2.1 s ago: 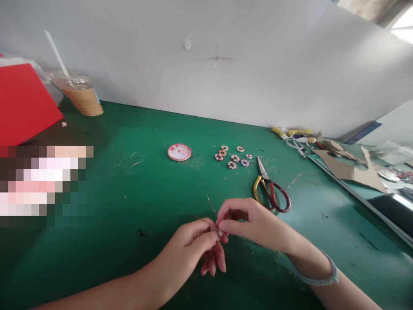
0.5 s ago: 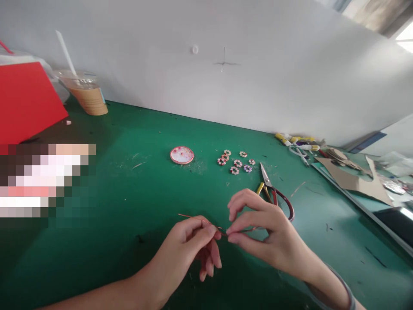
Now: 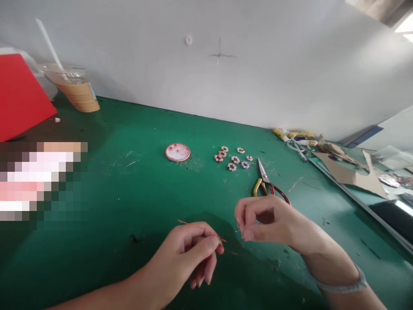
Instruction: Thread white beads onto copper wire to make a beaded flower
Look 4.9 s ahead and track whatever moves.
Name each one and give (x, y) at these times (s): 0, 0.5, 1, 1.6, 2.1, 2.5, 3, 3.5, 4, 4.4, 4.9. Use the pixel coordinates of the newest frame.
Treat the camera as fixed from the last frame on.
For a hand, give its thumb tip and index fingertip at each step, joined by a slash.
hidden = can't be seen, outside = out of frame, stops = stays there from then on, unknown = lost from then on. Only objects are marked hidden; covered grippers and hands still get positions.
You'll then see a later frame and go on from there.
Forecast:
copper wire with white beads: (221, 239) (219, 239) (225, 251) (227, 258) (216, 229) (213, 228) (210, 223) (211, 224) (211, 226) (214, 226) (224, 244)
left hand: (220, 235)/(220, 256) (219, 237)/(220, 256) (222, 245)/(223, 264) (227, 257)/(228, 282) (217, 226)/(218, 233) (220, 226)/(213, 232) (211, 221)/(208, 226) (212, 227)/(209, 229) (214, 231)/(209, 228) (214, 225)/(216, 229) (227, 243)/(231, 253)
right hand: (238, 235)/(256, 242) (233, 249)/(225, 242) (235, 252)/(233, 262) (229, 256)/(234, 260) (241, 211)/(242, 212) (221, 235)/(217, 242) (214, 226)/(216, 229) (213, 224)/(216, 230) (213, 224)/(218, 231) (220, 225)/(218, 230) (235, 232)/(221, 241)

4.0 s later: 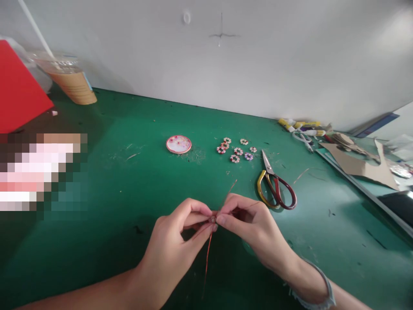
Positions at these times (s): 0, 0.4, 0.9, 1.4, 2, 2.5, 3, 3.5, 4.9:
copper wire with white beads: (214, 218) (217, 218) (227, 236) (223, 234) (222, 230) (219, 224) (217, 223) (225, 234) (222, 234)
left hand: (217, 223)/(212, 219) (217, 216)/(218, 221) (230, 235)/(234, 245) (228, 235)/(225, 242) (223, 231)/(224, 241) (214, 229)/(215, 239) (213, 226)/(217, 236) (215, 235)/(223, 247) (219, 234)/(222, 243)
right hand: (216, 216)/(221, 222) (222, 217)/(220, 222) (239, 224)/(224, 233) (238, 236)/(225, 238) (236, 231)/(224, 229) (226, 231)/(222, 234) (222, 229)/(221, 234) (230, 238)/(233, 252) (234, 237)/(228, 245)

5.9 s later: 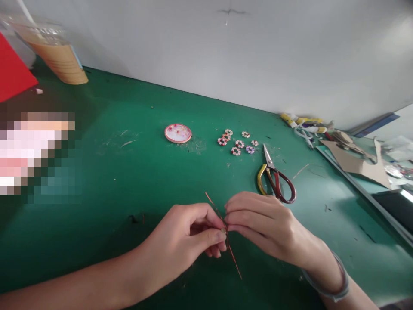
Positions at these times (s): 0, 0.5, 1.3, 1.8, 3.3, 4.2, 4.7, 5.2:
copper wire with white beads: (225, 229) (223, 225) (221, 222) (223, 215) (224, 224) (223, 226) (226, 229) (225, 230)
left hand: (223, 233)/(225, 239) (227, 227)/(224, 227) (224, 219)/(220, 222) (224, 211)/(222, 218) (225, 223)/(219, 233) (219, 226)/(222, 230) (238, 234)/(227, 234) (232, 233)/(226, 238)
right hand: (234, 225)/(227, 229) (232, 227)/(232, 228) (224, 222)/(224, 232) (232, 217)/(225, 220) (231, 225)/(228, 232) (237, 219)/(234, 223) (239, 231)/(231, 237) (243, 236)/(232, 242)

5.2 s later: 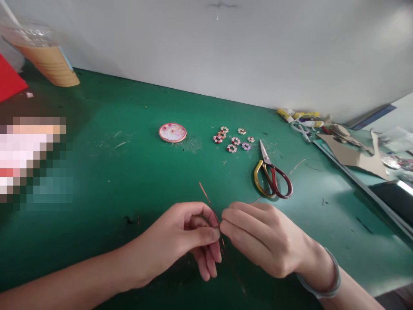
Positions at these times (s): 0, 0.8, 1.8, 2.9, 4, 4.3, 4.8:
copper wire with white beads: (219, 228) (217, 224) (219, 226) (215, 215) (212, 232) (207, 224) (212, 227)
left hand: (226, 231)/(220, 235) (222, 226)/(214, 231) (203, 243)/(215, 241) (218, 212)/(220, 219) (211, 236)/(211, 243) (204, 227)/(207, 238) (204, 230)/(208, 242)
right hand: (235, 233)/(227, 239) (231, 231)/(228, 245) (230, 229)/(226, 238) (224, 217)/(217, 222) (218, 226)/(225, 225) (222, 222)/(231, 225) (219, 232)/(222, 247)

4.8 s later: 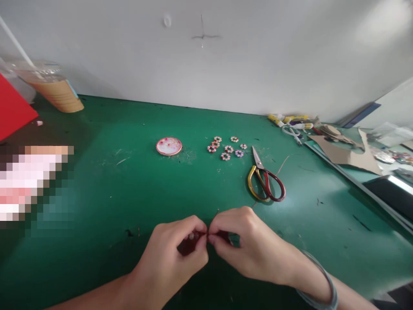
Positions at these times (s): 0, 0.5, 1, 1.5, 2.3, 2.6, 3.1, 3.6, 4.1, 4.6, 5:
copper wire with white beads: (207, 234) (206, 238) (206, 215) (208, 226) (209, 224) (213, 229) (212, 230) (212, 231) (209, 227) (213, 240) (213, 241)
left hand: (200, 238)/(204, 249) (201, 233)/(202, 246) (204, 209)/(208, 221) (214, 231)/(224, 254) (211, 225)/(217, 247) (213, 231)/(217, 257) (212, 233)/(221, 253) (212, 231)/(218, 254) (209, 228)/(215, 253) (216, 243)/(218, 267) (218, 243)/(214, 273)
right hand: (213, 239)/(217, 253) (223, 244)/(233, 259) (235, 221)/(234, 220) (206, 227)/(227, 245) (206, 223)/(218, 236) (211, 220)/(225, 240) (212, 224)/(223, 241) (214, 229)/(214, 231) (211, 227)/(219, 232) (218, 224)/(219, 223) (225, 208)/(224, 220)

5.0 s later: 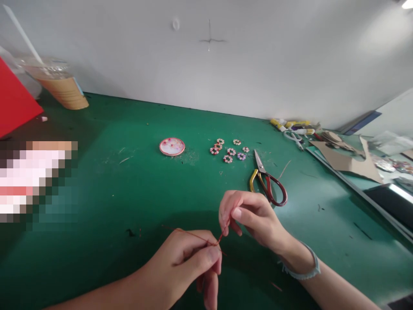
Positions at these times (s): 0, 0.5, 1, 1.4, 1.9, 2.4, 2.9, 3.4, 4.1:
copper wire with white beads: (217, 244) (213, 236) (214, 240) (216, 245) (220, 249) (219, 249) (214, 246) (212, 236) (212, 238)
left hand: (221, 246)/(218, 277) (212, 236)/(212, 272) (213, 238)/(213, 270) (218, 248)/(216, 277) (220, 251)/(221, 283) (219, 250)/(219, 285) (208, 251)/(205, 277) (212, 238)/(207, 273) (209, 241)/(210, 267)
right hand: (230, 211)/(229, 223) (217, 236)/(220, 242) (224, 241)/(226, 240) (218, 247)/(229, 261) (223, 251)/(224, 252) (221, 253)/(222, 253) (219, 247)/(220, 249) (213, 236)/(220, 242) (217, 220)/(232, 230)

